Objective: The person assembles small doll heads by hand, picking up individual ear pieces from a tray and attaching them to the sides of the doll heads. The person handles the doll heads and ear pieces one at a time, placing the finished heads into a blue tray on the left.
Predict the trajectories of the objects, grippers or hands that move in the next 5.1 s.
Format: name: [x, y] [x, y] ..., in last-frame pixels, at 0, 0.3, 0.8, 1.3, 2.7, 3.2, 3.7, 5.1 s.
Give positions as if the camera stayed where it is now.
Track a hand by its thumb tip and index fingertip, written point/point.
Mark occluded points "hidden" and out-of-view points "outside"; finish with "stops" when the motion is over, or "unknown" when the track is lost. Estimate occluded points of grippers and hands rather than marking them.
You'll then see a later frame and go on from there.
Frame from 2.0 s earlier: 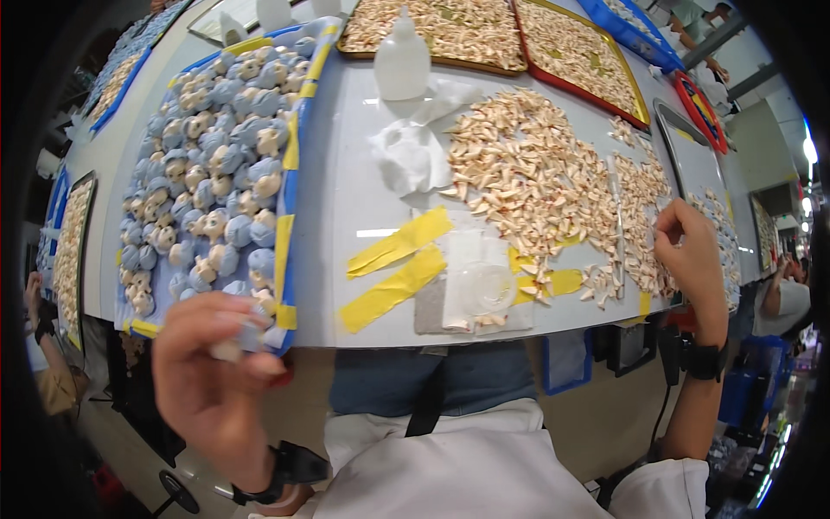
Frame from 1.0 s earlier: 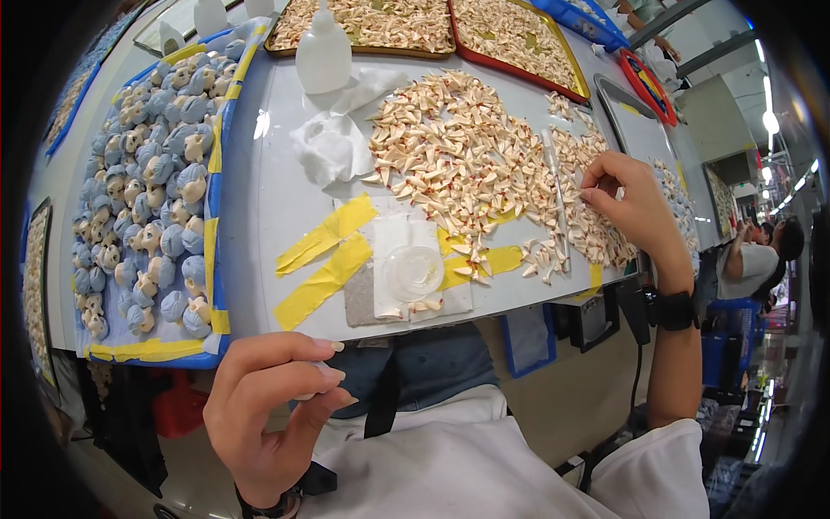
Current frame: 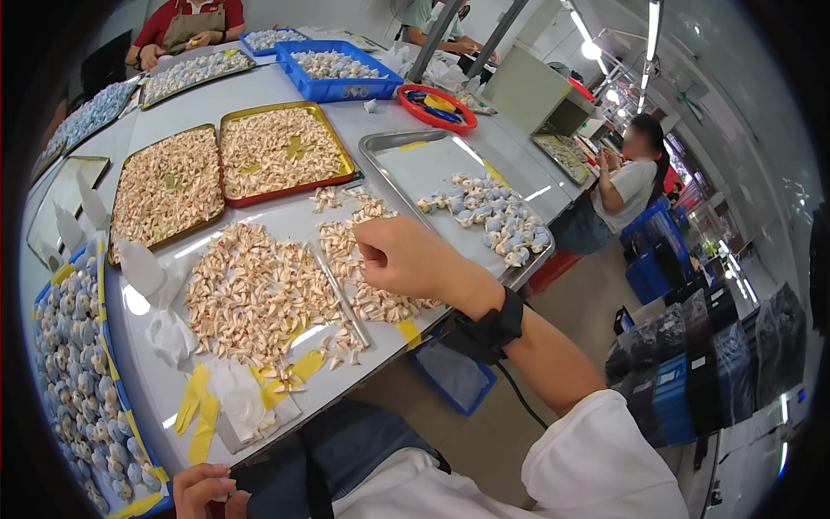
blue-haired doll head: hidden hidden hidden [237, 493] [209, 472] [261, 487] [284, 487] [203, 481]
pointed doll ear with red earring: hidden hidden hidden [349, 309] [239, 401] [273, 497] [289, 491] [201, 488]
left hand: [237, 491]/[226, 484] [239, 491]/[227, 486] [235, 487]/[220, 477] [255, 512]/[224, 488] [224, 495]/[204, 455] [291, 514]/[244, 472] [305, 497]/[258, 472] [222, 490]/[191, 451]
right hand: [377, 261]/[381, 255] [373, 251]/[371, 243] [370, 266]/[363, 257] [362, 318]/[357, 296] [251, 397]/[234, 389] [278, 498]/[270, 482] [295, 467]/[270, 478] [311, 297]/[309, 284]

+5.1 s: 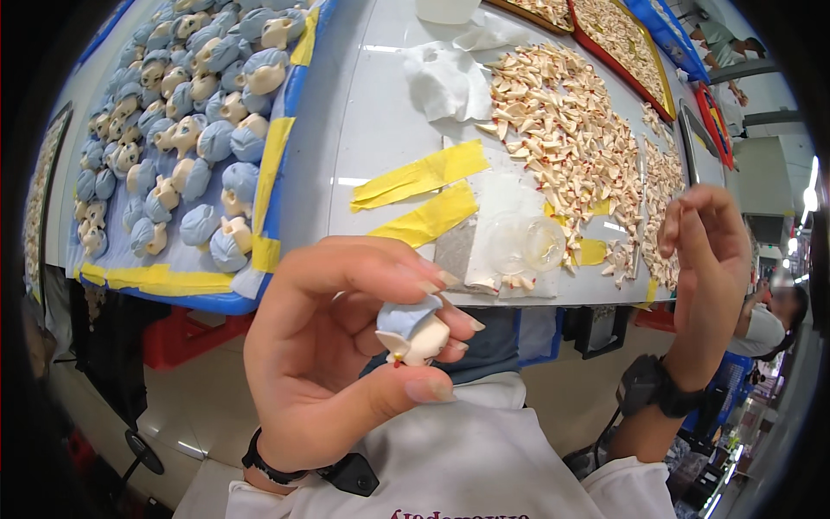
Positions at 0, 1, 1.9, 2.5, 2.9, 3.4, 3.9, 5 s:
blue-haired doll head: [412, 332] [455, 329] [501, 366] [695, 279] [716, 265] hidden hidden hidden
blue-haired doll head: hidden hidden hidden hidden hidden hidden [134, 175] [441, 355]
pointed doll ear with red earring: hidden [560, 248] [527, 365] hidden hidden hidden hidden hidden
pointed doll ear with red earring: hidden hidden hidden hidden hidden hidden [688, 221] [702, 265]
left hand: [488, 385]/[401, 255] [475, 428]/[451, 348] [532, 429]/[483, 321] [517, 374]/[536, 349] [132, 218]/[122, 162] [152, 206]/[157, 164] [145, 183]/[143, 157] [438, 408]/[427, 323]
right hand: [687, 212]/[680, 195] [592, 248]/[591, 238] [512, 375]/[550, 362] [539, 392]/[555, 285] [712, 276]/[712, 258] [673, 249]/[676, 232] [694, 230]/[698, 229] [700, 268]/[707, 250]

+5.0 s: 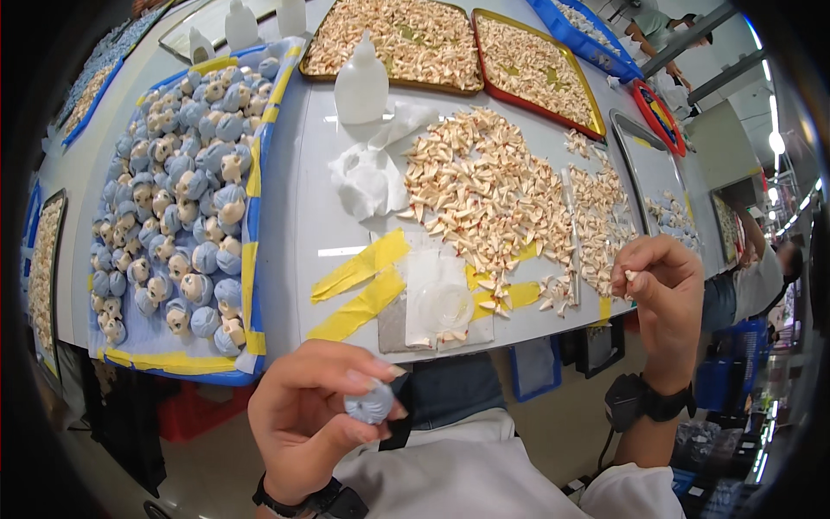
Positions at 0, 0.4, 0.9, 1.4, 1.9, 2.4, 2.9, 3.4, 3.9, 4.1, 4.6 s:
blue-haired doll head: [368, 401] [390, 384] [395, 386] [436, 404] [443, 418] [387, 379] [374, 370] [363, 382] [387, 398] [384, 383] [404, 398]
pointed doll ear with red earring: [630, 279] [511, 292] [457, 301] [463, 429] [456, 422] [402, 393] [390, 383] [371, 396] [370, 405] [371, 402] [375, 394]
pointed doll ear with red earring: hidden hidden hidden hidden hidden hidden [537, 194] [582, 244] [471, 302] [477, 310] [459, 385]
left hand: [370, 436]/[357, 380] [396, 426]/[391, 367] [431, 423]/[395, 370] [456, 442]/[432, 390] [443, 424]/[432, 396] [412, 409]/[364, 360] [405, 405]/[354, 350] [409, 420]/[346, 346] [424, 436]/[386, 383] [416, 437]/[386, 391] [428, 446]/[390, 367]
right hand: [628, 282]/[633, 263] [528, 283]/[530, 271] [493, 297]/[486, 284] [462, 422]/[485, 412] [470, 405]/[464, 410] [542, 221]/[528, 193] [557, 202]/[545, 188] [582, 249]/[587, 224] [498, 296]/[495, 285] [503, 304]/[497, 297] [461, 395]/[488, 372]

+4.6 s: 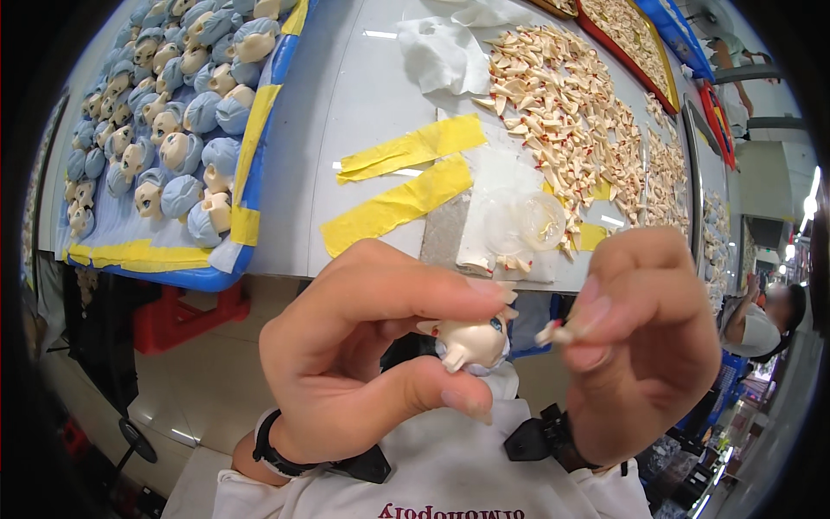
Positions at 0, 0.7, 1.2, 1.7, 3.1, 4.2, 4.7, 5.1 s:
blue-haired doll head: [472, 341] [471, 347] [693, 262] [725, 257] hidden hidden hidden hidden
blue-haired doll head: hidden hidden hidden hidden [91, 169] [456, 305] [490, 332] [509, 368]
pointed doll ear with red earring: [427, 328] [431, 350] hidden hidden hidden hidden hidden hidden
pointed doll ear with red earring: [554, 333] [498, 353] hidden hidden hidden hidden hidden hidden
pointed doll ear with red earring: hidden hidden hidden hidden hidden [552, 232] [560, 371] [543, 382]
left hand: [500, 422]/[454, 289] [503, 430]/[440, 307] [316, 334]/[210, 192] [160, 220]/[148, 150] [88, 177]/[81, 139] [499, 408]/[461, 258] [525, 414]/[482, 285] [489, 390]/[507, 332]
right hand: [557, 348]/[595, 321] [512, 373]/[545, 336] [690, 270]/[691, 243] [722, 262]/[726, 238] [711, 215]/[710, 208] [591, 225]/[597, 205] [544, 363]/[594, 331] [523, 367]/[583, 361]

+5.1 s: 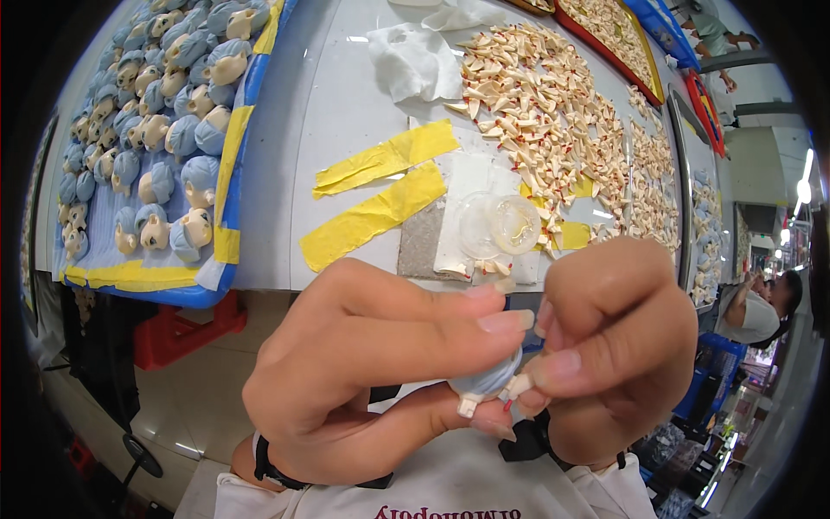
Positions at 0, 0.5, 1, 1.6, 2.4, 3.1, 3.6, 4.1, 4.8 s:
blue-haired doll head: [484, 374] [468, 350] [381, 295] [390, 305] [411, 316] [454, 333] [452, 331] [713, 222] hidden
pointed doll ear with red earring: [517, 387] [501, 340] [416, 300] [428, 312] [422, 322] [417, 332] [418, 339] hidden hidden
pointed doll ear with red earring: hidden hidden hidden [634, 130] [533, 234] [524, 343] [480, 324] hidden hidden
left hand: [468, 395]/[478, 339] [466, 366]/[447, 299] [429, 344]/[365, 256] [443, 362]/[379, 262] [440, 382]/[423, 335] [501, 421]/[435, 268] [486, 398]/[429, 289] [313, 273]/[260, 173] [206, 130]/[217, 62]
right hand: [499, 372]/[554, 366] [575, 290]/[606, 271] [591, 161]/[583, 140] [647, 142]/[647, 126] [564, 229]/[571, 217] [521, 337]/[550, 321] [486, 360]/[511, 320] [713, 221]/[713, 203] [657, 211]/[658, 199]

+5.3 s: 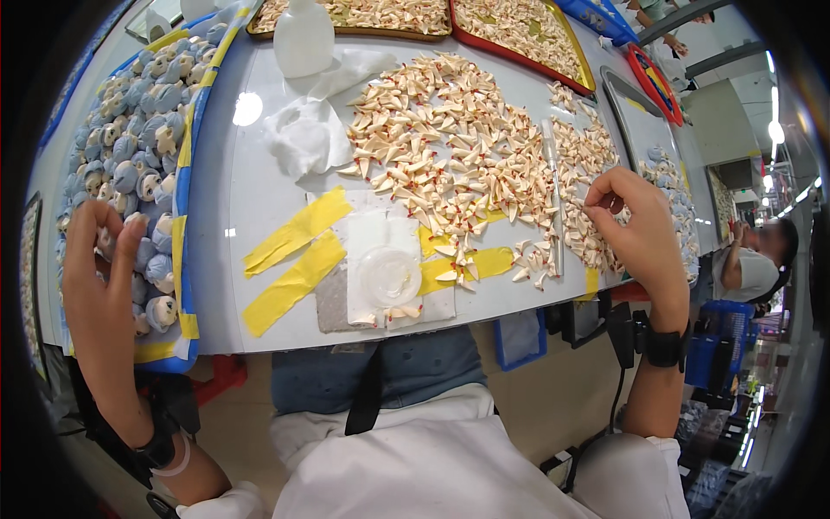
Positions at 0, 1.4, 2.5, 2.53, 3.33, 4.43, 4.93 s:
blue-haired doll head: [109, 241] [306, 380] [326, 376] [332, 376] [365, 416] [305, 366] [278, 380]
pointed doll ear with red earring: [580, 206] [505, 239] [419, 396] [418, 397] [379, 423] [322, 378] [289, 382]
pointed doll ear with red earring: hidden hidden hidden hidden hidden [507, 155] [547, 233]
left hand: [127, 231]/[118, 218] [295, 411]/[307, 339] [374, 423]/[331, 348] [373, 426]/[332, 351] [380, 430]/[339, 386] [342, 402]/[284, 338] [331, 424]/[276, 348]
right hand: [600, 208]/[602, 201] [515, 238]/[525, 214] [414, 407]/[454, 366] [413, 412]/[453, 372] [386, 394]/[366, 405] [525, 158]/[524, 146] [547, 255]/[554, 210]

